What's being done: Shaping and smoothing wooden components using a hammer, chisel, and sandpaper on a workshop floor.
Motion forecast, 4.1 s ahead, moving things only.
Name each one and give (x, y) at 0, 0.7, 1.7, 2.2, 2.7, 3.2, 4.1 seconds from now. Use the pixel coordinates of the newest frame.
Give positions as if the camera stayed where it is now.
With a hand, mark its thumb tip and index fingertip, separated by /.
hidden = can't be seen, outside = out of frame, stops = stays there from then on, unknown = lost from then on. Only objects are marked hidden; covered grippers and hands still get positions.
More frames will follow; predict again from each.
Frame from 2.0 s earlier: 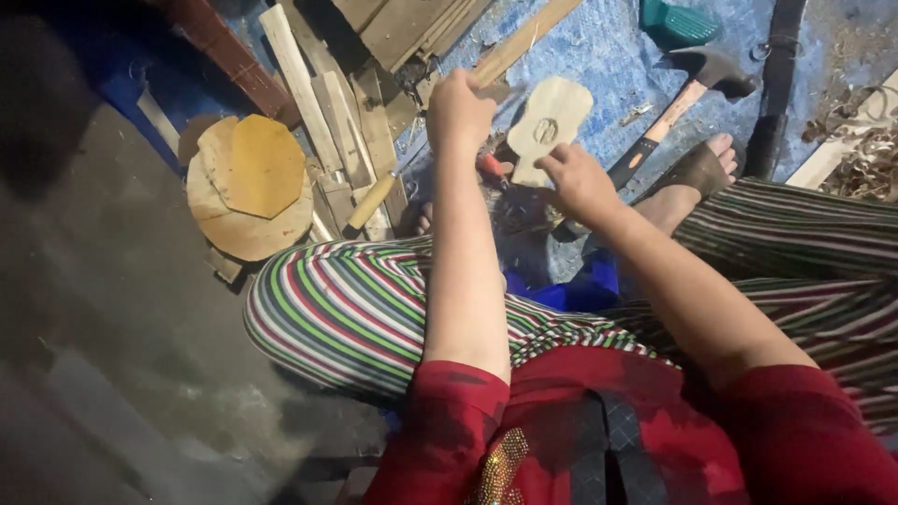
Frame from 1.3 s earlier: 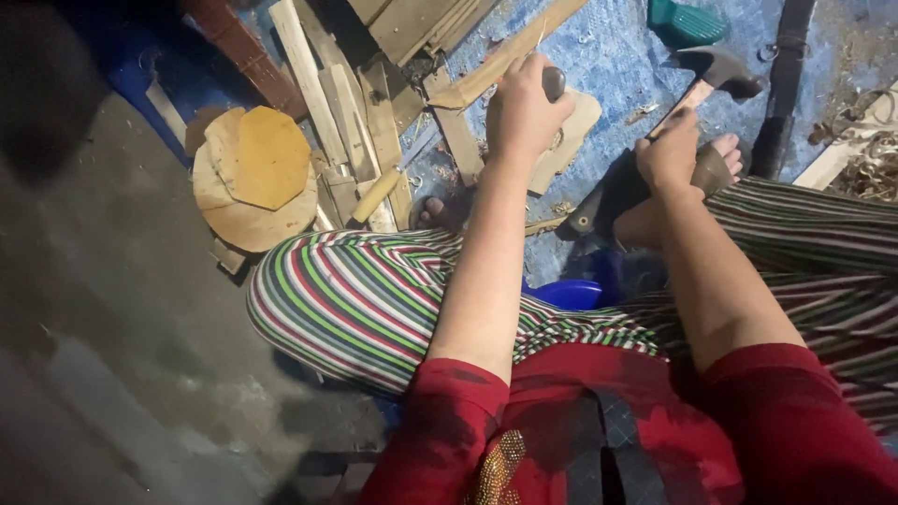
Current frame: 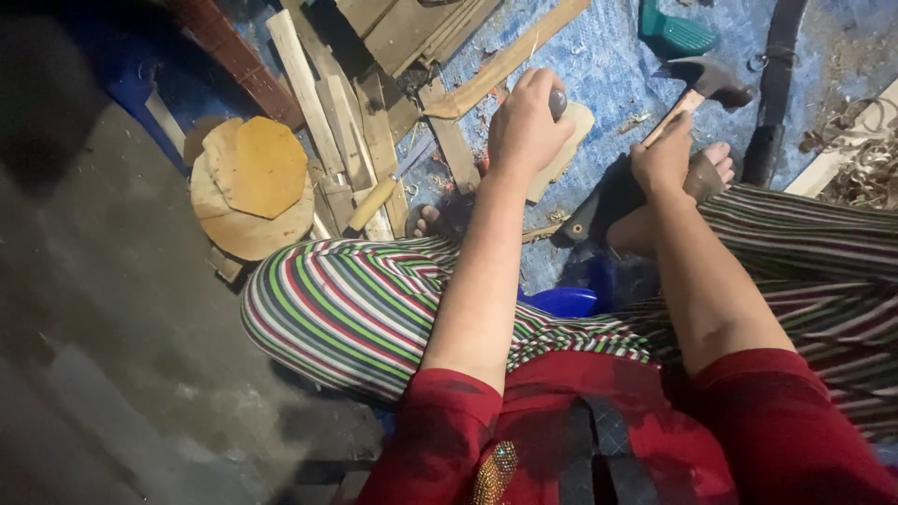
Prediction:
claw hammer: (659, 133) (686, 109) (622, 130) (620, 149) (630, 154) (614, 149) (610, 178)
dark-handled chisel: (553, 112) (528, 114) (557, 111) (554, 97) (557, 91) (533, 90) (541, 95)
left hand: (560, 117)/(556, 95) (545, 122)/(537, 118) (573, 114)/(565, 99) (565, 103)/(557, 96) (567, 106)/(559, 100) (545, 107)/(540, 89) (558, 100)/(553, 97)
right hand: (639, 147)/(685, 112) (666, 106)/(672, 101) (626, 142)/(623, 119) (623, 167)/(621, 153) (635, 179)/(633, 149) (624, 157)/(619, 138) (607, 174)/(607, 178)

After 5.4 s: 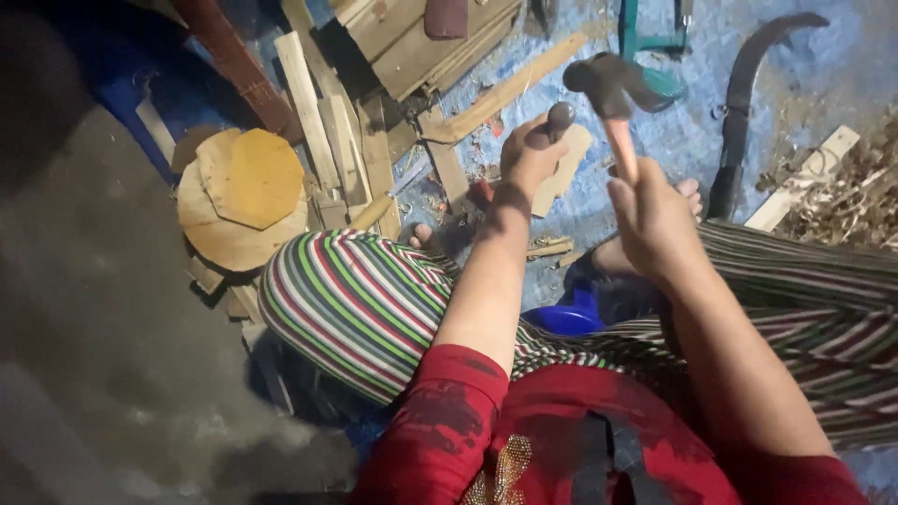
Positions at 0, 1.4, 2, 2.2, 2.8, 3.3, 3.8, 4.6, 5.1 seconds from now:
claw hammer: (629, 171) (593, 179) (592, 183) (624, 167) (597, 213) (598, 213) (597, 213) (598, 207) (604, 204)
dark-handled chisel: (553, 130) (537, 137) (532, 138) (532, 141) (547, 98) (529, 85) (500, 112) (502, 121) (486, 153)
left hand: (572, 136)/(559, 135) (560, 149)/(550, 127) (553, 147)/(546, 134) (548, 154)/(540, 133) (561, 104)/(550, 93) (546, 78)/(531, 85) (508, 90)/(489, 106) (508, 104)/(495, 119) (481, 128)/(470, 147)
right hand: (611, 185)/(617, 174) (582, 194)/(595, 172) (580, 187)/(583, 187) (607, 180)/(612, 188) (585, 211)/(586, 221) (588, 213)/(592, 218) (586, 212)/(591, 221) (586, 206)/(589, 215) (590, 201)/(594, 208)

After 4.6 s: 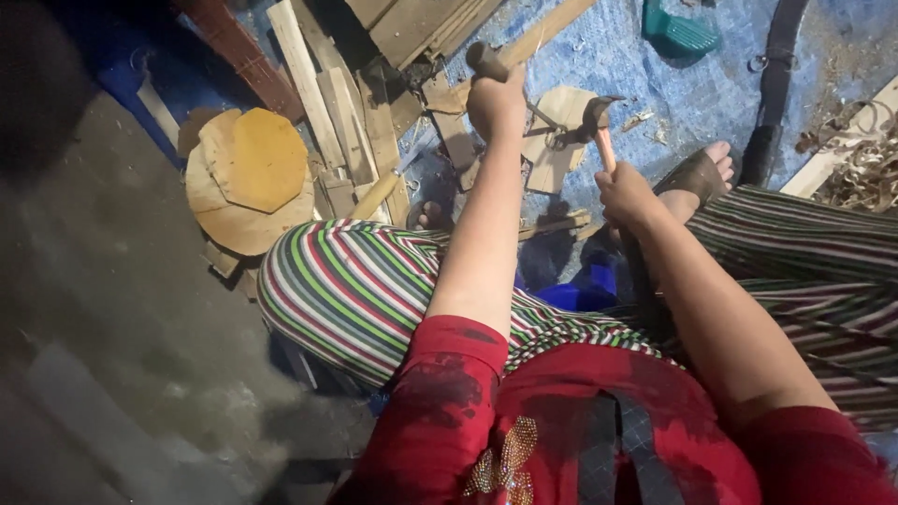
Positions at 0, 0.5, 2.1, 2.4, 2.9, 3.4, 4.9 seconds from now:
claw hammer: (613, 175) (621, 172) (598, 162) (690, 178) (673, 164) (661, 144) (702, 148)
dark-handled chisel: (511, 87) (495, 122) (544, 109) (551, 110) (555, 107) (558, 95) (545, 107)
left hand: (516, 68)/(503, 85) (489, 96)/(478, 116) (566, 107)/(548, 112) (575, 109)/(552, 109) (574, 108)/(550, 101) (569, 95)/(574, 82) (559, 118)/(541, 104)
right hand: (600, 175)/(604, 185) (606, 169)/(610, 177) (587, 177)/(612, 139) (660, 188)/(663, 182) (636, 189)/(643, 143) (643, 159)/(635, 135) (675, 157)/(664, 125)

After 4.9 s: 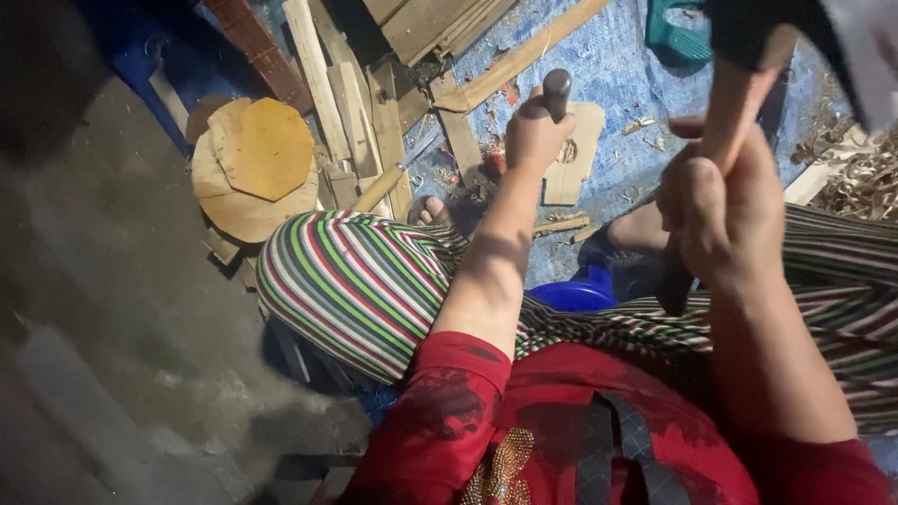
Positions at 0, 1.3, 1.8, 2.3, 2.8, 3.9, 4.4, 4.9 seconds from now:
claw hammer: (720, 147) (640, 156) (672, 148) (626, 170) (622, 171) (682, 153) (649, 138) (630, 156)
dark-handled chisel: (554, 108) (565, 112) (573, 111) (553, 117) (509, 147) (557, 116) (565, 110) (539, 115)
left hand: (567, 119)/(550, 105) (571, 127)/(563, 110) (583, 122)/(581, 97) (565, 132)/(560, 97) (512, 141)/(501, 133) (566, 128)/(554, 113) (576, 125)/(573, 111) (549, 121)/(542, 107)
right hand: (692, 156)/(682, 124) (625, 185)/(624, 143) (660, 148)/(643, 138) (616, 164)/(609, 170) (610, 164)/(615, 171) (652, 165)/(654, 122) (631, 147)/(626, 131) (620, 155)/(626, 161)

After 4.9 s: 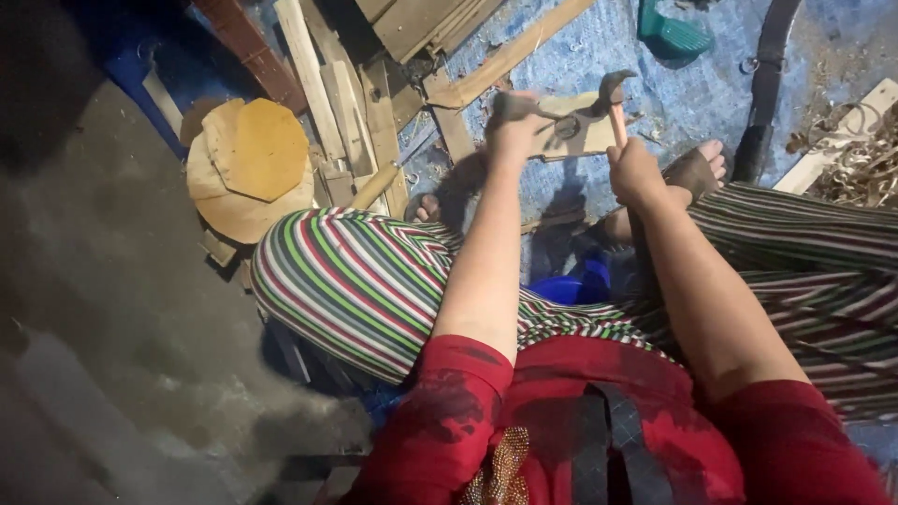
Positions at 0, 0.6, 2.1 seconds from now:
claw hammer: (623, 151) (623, 148) (649, 107)
dark-handled chisel: (530, 112) (496, 126) (545, 112)
left hand: (541, 118)/(533, 104) (498, 127)/(481, 116) (554, 111)/(545, 100)
right hand: (613, 151)/(620, 156) (615, 144)/(623, 152) (631, 114)/(624, 99)

